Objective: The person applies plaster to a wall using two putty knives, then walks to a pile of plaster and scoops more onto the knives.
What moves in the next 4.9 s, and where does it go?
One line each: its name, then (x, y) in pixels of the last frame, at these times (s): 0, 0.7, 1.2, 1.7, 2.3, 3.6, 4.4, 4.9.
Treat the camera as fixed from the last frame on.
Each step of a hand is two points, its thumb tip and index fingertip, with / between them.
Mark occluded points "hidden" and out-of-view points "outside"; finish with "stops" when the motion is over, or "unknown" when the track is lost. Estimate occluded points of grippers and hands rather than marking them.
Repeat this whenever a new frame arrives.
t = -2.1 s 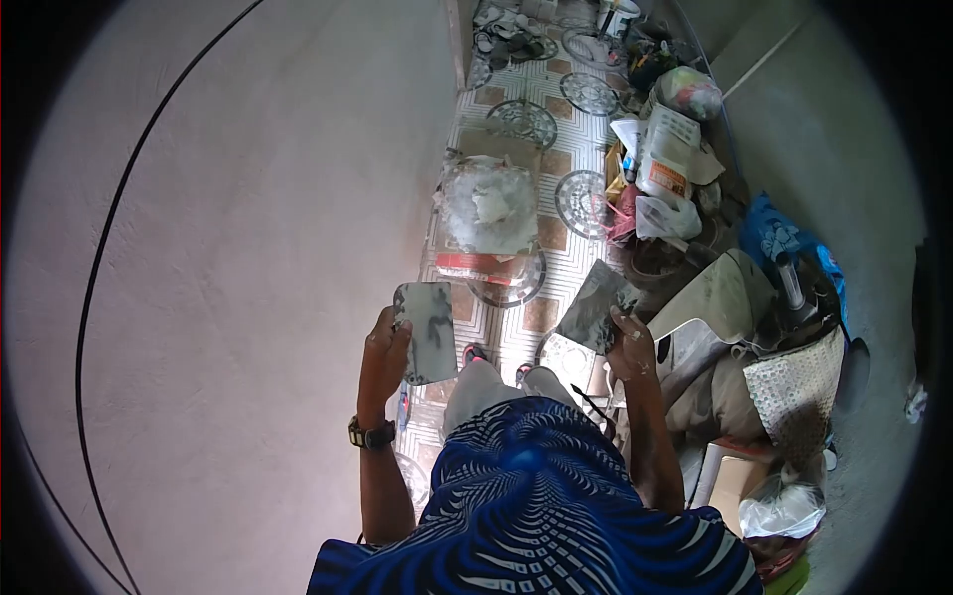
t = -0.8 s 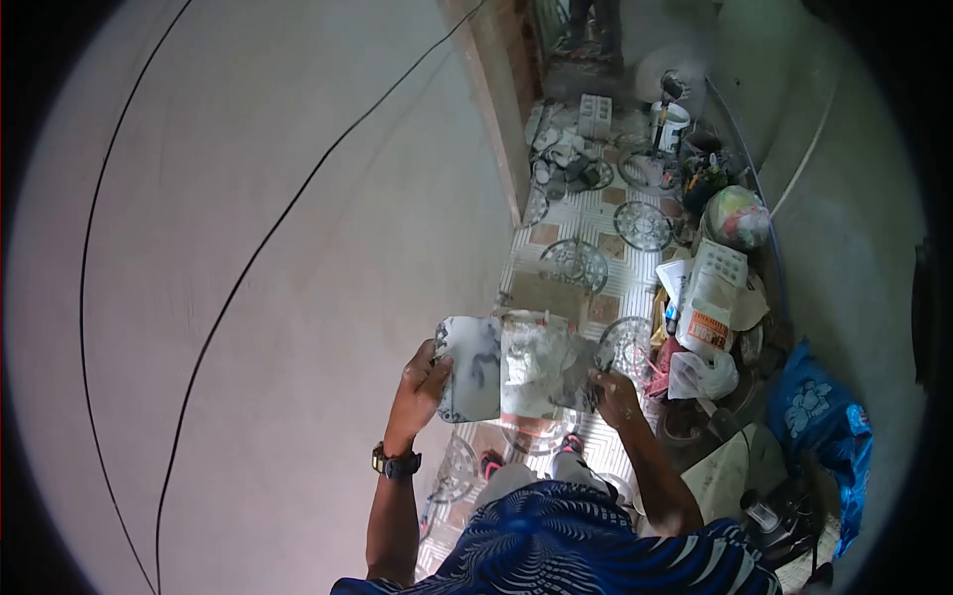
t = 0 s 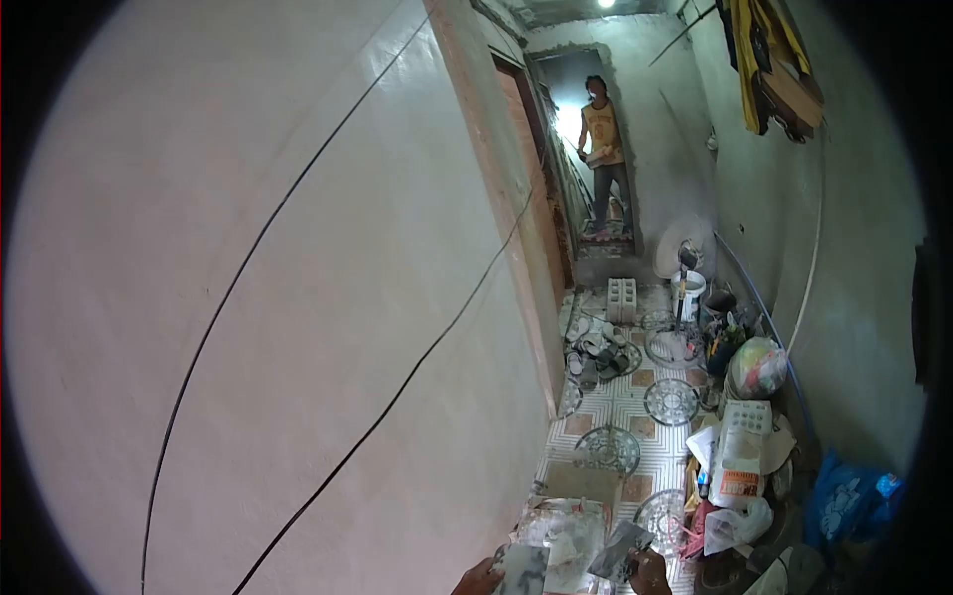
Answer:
large rounded putty knife: (523, 571) (513, 561) (529, 562) (522, 583) (519, 587) (534, 588) (535, 593) (509, 594)
small rectangular putty knife: (621, 552) hidden hidden (587, 557) (588, 558) (596, 556) (605, 567) (606, 564)
left hand: (505, 572)/(507, 557) (490, 574)/(491, 562) (510, 568)/(508, 554) (498, 582)/(495, 570) (501, 583)/(503, 568) (513, 579)/(520, 568) (516, 587)/(523, 580) (490, 588)/(495, 581)
right hand: (633, 551)/(628, 553) (594, 544)/(591, 548) (608, 548)/(606, 551) (603, 554)/(602, 552) (599, 553)/(594, 547) (604, 553)/(600, 551) (613, 566)/(609, 563) (616, 561)/(612, 564)

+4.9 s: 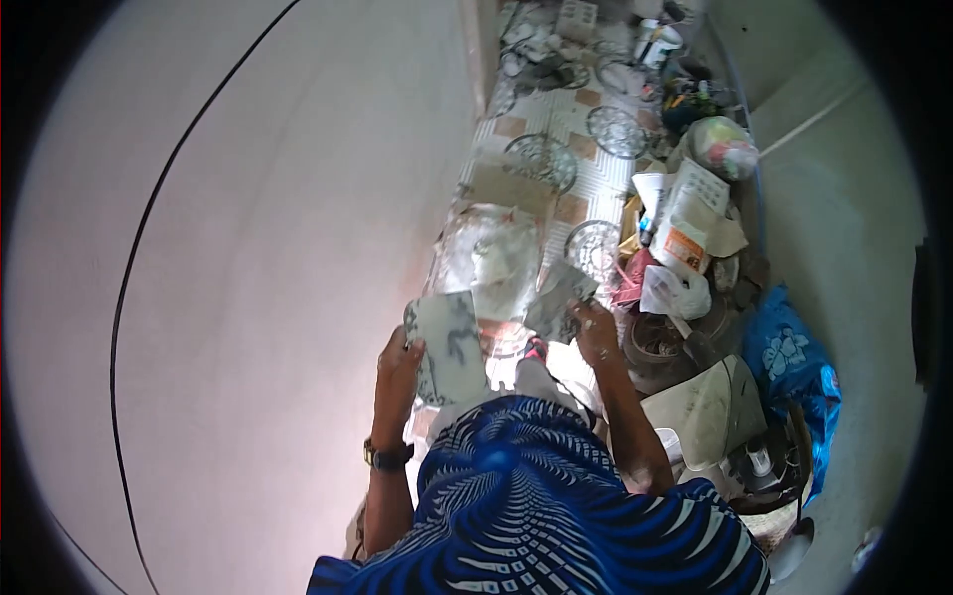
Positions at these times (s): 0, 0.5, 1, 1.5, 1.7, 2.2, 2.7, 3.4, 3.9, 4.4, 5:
large rounded putty knife: (445, 348) (423, 342) (450, 326) (459, 311) (460, 304) (470, 293) (465, 301) (451, 307) (444, 307) stops
small rectangular putty knife: (560, 302) (545, 286) (510, 282) (509, 271) (510, 287) (512, 282) (512, 286) (497, 288) (495, 290) (483, 293) (492, 295)
left hand: (419, 340)/(425, 327) (400, 337)/(408, 328) (432, 327)/(433, 326) (446, 312)/(444, 310) (447, 307)/(443, 303) (455, 295)/(453, 286) (450, 303)/(447, 293) (436, 309)/(441, 303) (427, 311)/(433, 303) stops
right hand: (572, 301)/(566, 303) (555, 300)/(552, 286) (522, 292)/(512, 279) (520, 282)/(508, 269) (520, 296)/(510, 283) (522, 295)/(516, 284) (517, 294)/(513, 289) (507, 296)/(501, 292) (500, 297)/(498, 292) (491, 297)/(491, 293) (503, 296)/(496, 291)

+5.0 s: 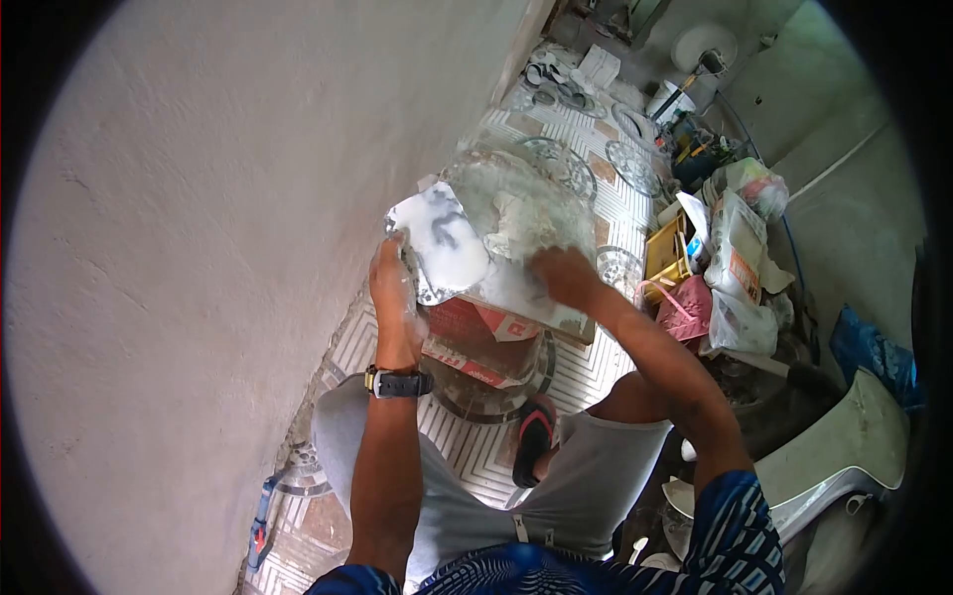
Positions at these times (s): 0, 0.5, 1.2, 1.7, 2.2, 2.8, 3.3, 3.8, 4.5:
large rounded putty knife: (438, 242) (443, 244) (446, 247) (445, 250) (444, 249) (444, 253) (444, 258) (446, 252) (462, 251)
small rectangular putty knife: (526, 268) (557, 244) (556, 259) (566, 241) (564, 263) (596, 252) (593, 261) (574, 268) (539, 275)
left hand: (398, 235)/(415, 229) (403, 239)/(420, 233) (406, 241)/(422, 235) (405, 243)/(422, 236) (403, 241)/(419, 234) (401, 243)/(417, 237) (401, 248)/(418, 243) (404, 244)/(421, 238) (423, 238)/(441, 234)
right hand: (550, 273)/(536, 262) (573, 267)/(554, 255) (575, 263)/(563, 255) (577, 256)/(570, 249) (583, 267)/(566, 249) (601, 237)/(614, 239) (598, 255)/(602, 257) (577, 261)/(584, 262) (547, 257)/(541, 260)

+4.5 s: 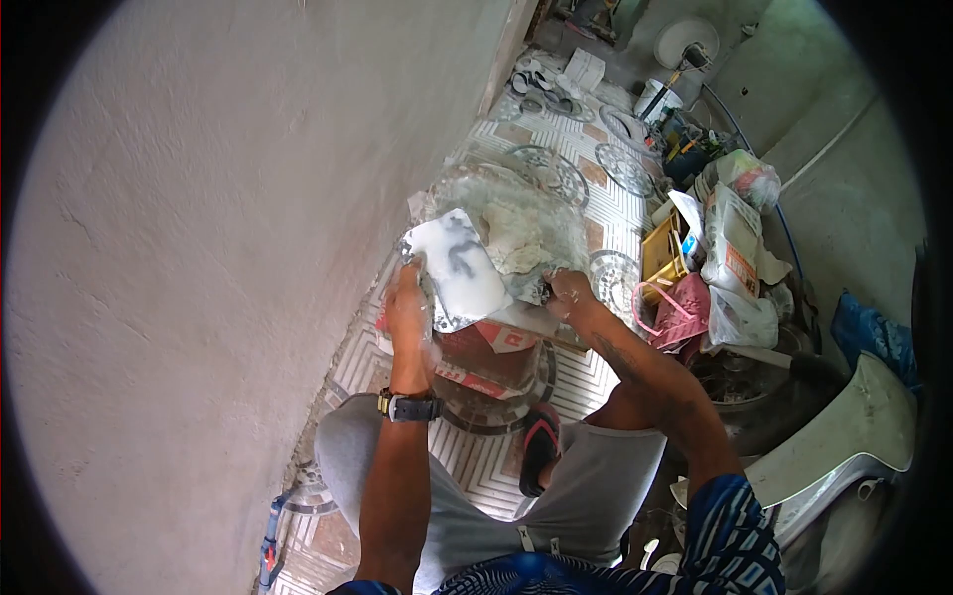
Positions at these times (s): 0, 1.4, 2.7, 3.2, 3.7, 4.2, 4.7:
large rounded putty knife: (454, 269) (461, 272) (404, 277) (411, 277) (415, 276) (443, 278) (440, 284)
small rectangular putty knife: (535, 286) (530, 237) (504, 250) (492, 255) (517, 283) (515, 245) (503, 292)
left hand: (415, 258)/(433, 253) (424, 267)/(442, 262) (359, 268)/(370, 252) (352, 268)/(372, 255) (362, 268)/(380, 257) (394, 271)/(415, 261) (389, 272)/(410, 264)
right hand: (541, 267)/(536, 270) (534, 261)/(527, 244) (524, 253)/(516, 241) (513, 257)/(502, 248) (536, 286)/(531, 281) (537, 264)/(521, 242) (533, 316)/(504, 285)

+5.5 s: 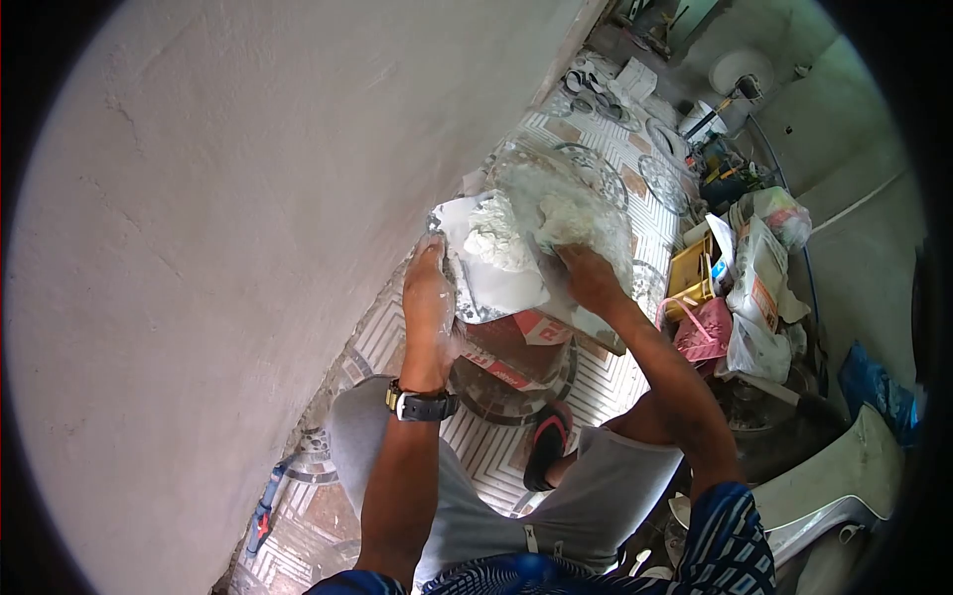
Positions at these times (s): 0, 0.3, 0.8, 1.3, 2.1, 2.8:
large rounded putty knife: (488, 260) (487, 258) (490, 260) (485, 256) (543, 258) (749, 90)
small rectangular putty knife: (552, 266) (563, 268) (551, 233) (544, 265) (646, 216) (802, 124)
left hand: (436, 240)/(455, 230) (438, 240)/(456, 231) (442, 242)/(460, 231) (434, 245)/(442, 235) (507, 239)/(520, 235) (730, 34)/(719, 59)
right hand: (572, 272)/(559, 248) (584, 278)/(565, 263) (573, 241)/(567, 225) (569, 272)/(546, 257) (661, 245)/(649, 224) (808, 207)/(834, 130)

